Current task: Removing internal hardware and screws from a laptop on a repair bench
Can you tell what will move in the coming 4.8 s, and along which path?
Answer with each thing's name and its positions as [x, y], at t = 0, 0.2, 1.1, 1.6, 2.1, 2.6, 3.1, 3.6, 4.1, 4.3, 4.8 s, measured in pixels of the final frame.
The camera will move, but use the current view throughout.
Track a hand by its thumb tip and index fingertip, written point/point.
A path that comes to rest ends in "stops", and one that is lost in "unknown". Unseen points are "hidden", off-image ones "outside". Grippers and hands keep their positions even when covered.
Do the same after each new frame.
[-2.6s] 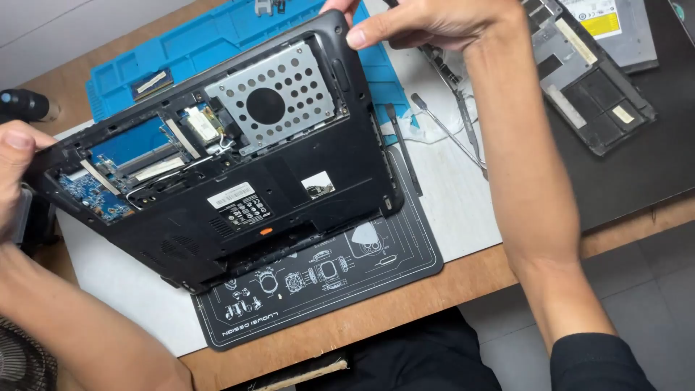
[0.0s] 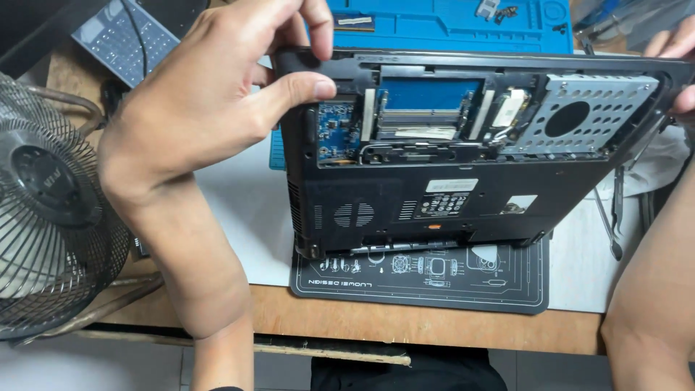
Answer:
black laptop: [445, 157] [450, 151] [456, 146] [452, 146] [440, 146] [441, 150] [439, 154] stops
screwdriver with dark blue handle: [665, 117] outside [677, 88] [693, 68] [609, 78] [620, 70] [644, 71] [592, 29] [540, 3] [531, 5] outside
left hand: [327, 87]/[323, 57] [324, 77]/[324, 44] [326, 63]/[323, 39] [332, 53]/[338, 29] [360, 49]/[345, 55] [357, 57]/[345, 62] [358, 60]/[343, 58] [359, 60]/[347, 61] stops
right hand: [676, 100]/[662, 56] [673, 102]/[668, 55] [645, 102]/[646, 62] [641, 92]/[634, 64] [566, 77]/[559, 75] [595, 49]/[588, 58] [687, 36]/outside [612, 15]/outside outside outside outside

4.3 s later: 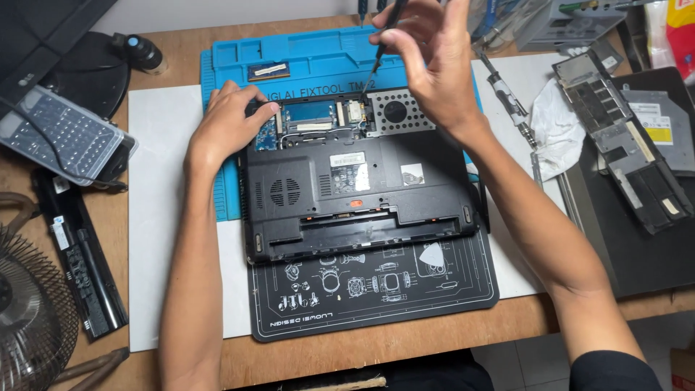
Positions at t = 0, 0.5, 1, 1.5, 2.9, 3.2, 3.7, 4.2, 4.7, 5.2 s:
screwdriver with dark blue handle: [384, 43] [370, 33] [361, 32] [361, 44] [361, 40] [358, 38] [382, 52] [560, 115] [530, 154] [513, 149]
black vented laptop cover panel: [621, 139] [621, 139] [621, 139] [621, 139] [621, 139] [621, 139] [621, 139] [621, 139] [651, 149] [657, 134]
left hand: [273, 106]/[267, 109] [273, 107]/[267, 108] [273, 106]/[257, 99] [282, 114]/[263, 102] [284, 113]/[265, 101] [285, 113]/[265, 102] [343, 113]/[334, 75] [501, 125]/[492, 129] [472, 127]/[502, 137] [474, 118]/[497, 127]
right hand: [383, 32]/outside [371, 14]/outside [364, 11]/outside [356, 16]/outside [362, 15]/outside [354, 26]/outside [390, 23]/outside [595, 83]/[619, 75] [606, 171]/[658, 128] [609, 160]/[677, 116]

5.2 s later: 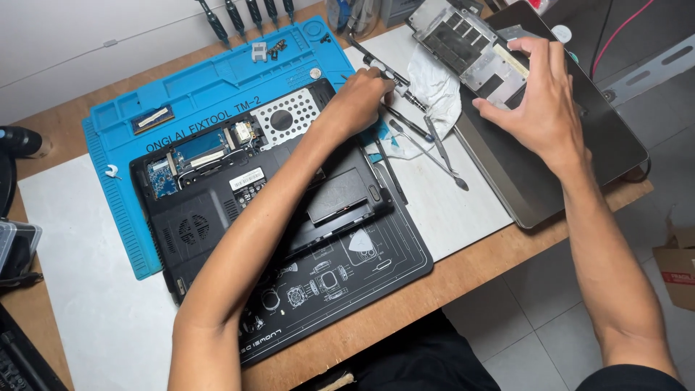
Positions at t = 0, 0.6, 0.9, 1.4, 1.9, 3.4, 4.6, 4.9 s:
screwdriver with dark blue handle: [404, 121] [352, 113] [310, 107] hidden hidden hidden hidden hidden
black vented laptop cover panel: [494, 72] [265, 125] [193, 160] [151, 167] [183, 160] [190, 148] stops
left hand: [362, 103]/[387, 105] [271, 138]/[279, 140] [215, 171]/[227, 171] [190, 172]/[194, 178] [68, 149]/[93, 157] [156, 200]/[154, 159] [165, 200]/[164, 163] [159, 199]/[161, 159]
right hand: [478, 106]/[511, 50] [345, 103]/[303, 134] [288, 127]/[252, 155] [256, 198]/[229, 117] [269, 159]/[237, 122] [271, 150]/[250, 110] [281, 149]/[257, 114] [279, 152]/[255, 117]

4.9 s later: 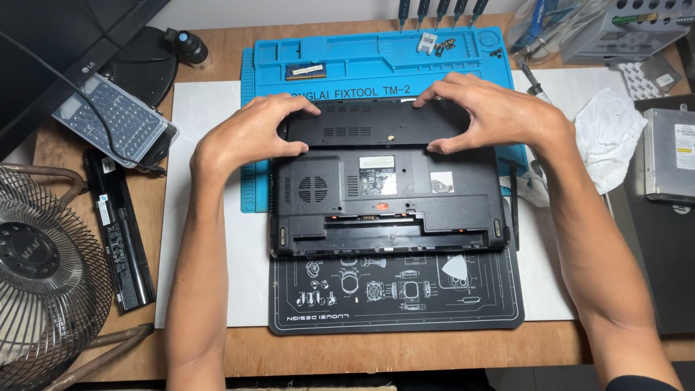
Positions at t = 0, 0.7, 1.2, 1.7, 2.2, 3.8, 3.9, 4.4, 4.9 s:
left hand: [303, 151]/[318, 114] [301, 148]/[311, 114] [301, 150]/[309, 118] [326, 147]/[327, 112] [330, 141]/[329, 109] [334, 142]/[331, 107] [333, 141]/[331, 105] [316, 141]/[331, 106] [282, 144]/[321, 108]
right hand: [434, 152]/[420, 109] [429, 145]/[416, 103] [427, 151]/[420, 105] [422, 153]/[419, 112] [330, 13]/outside [314, 1]/outside [338, 51]/[349, 3] [458, 144]/[449, 92] [455, 143]/[462, 102]

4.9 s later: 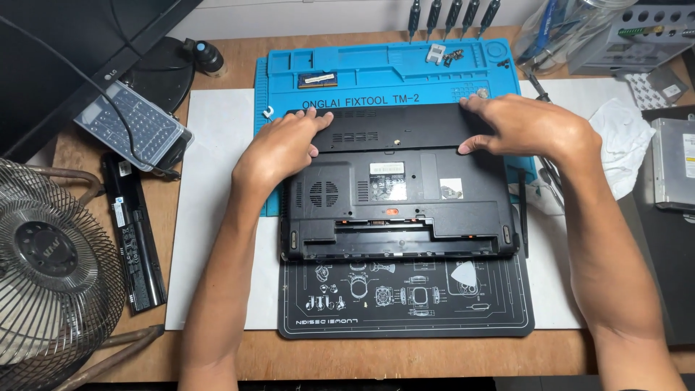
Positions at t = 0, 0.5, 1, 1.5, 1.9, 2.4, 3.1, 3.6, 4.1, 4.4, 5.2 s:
left hand: [290, 151]/[329, 116] [360, 152]/[339, 128] [458, 156]/[458, 114] [463, 152]/[467, 112] [462, 150]/[468, 111] [463, 150]/[468, 111] [445, 148]/[459, 111] [442, 148]/[460, 112] [470, 149]/[468, 108] [487, 146]/[468, 103] [482, 147]/[459, 112]
right hand: [461, 151]/[468, 111] [460, 155]/[468, 108] [470, 153]/[477, 116] [477, 154]/[478, 118] [476, 150]/[484, 121] [476, 152]/[479, 109] [473, 150]/[479, 108] [499, 143]/[477, 109] [489, 151]/[479, 101] [490, 149]/[488, 114] [490, 147]/[489, 108]

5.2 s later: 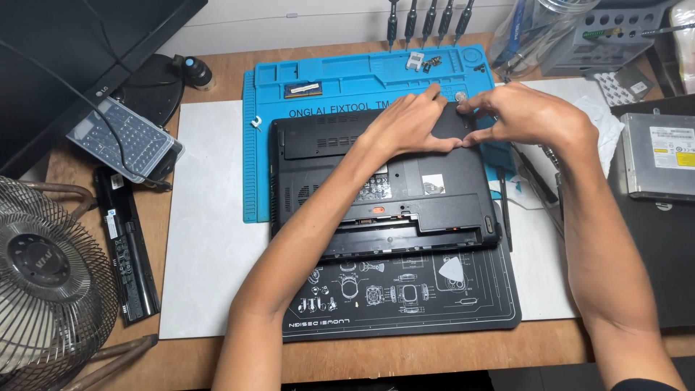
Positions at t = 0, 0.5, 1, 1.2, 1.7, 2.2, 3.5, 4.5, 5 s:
left hand: [459, 145]/[437, 113] [459, 146]/[449, 108] [459, 146]/[456, 104] [459, 145]/[456, 103] [464, 156]/[478, 125] [463, 156]/[479, 123] [449, 143]/[440, 115] [266, 153]/[314, 126] [384, 156]/[395, 122]
right hand: [467, 145]/[464, 108] [463, 145]/[462, 116] [466, 145]/[459, 106] [465, 145]/[459, 110] [471, 141]/[467, 123] [487, 127]/[464, 115] [468, 148]/[451, 115] [451, 152]/[454, 121] [455, 150]/[458, 112]

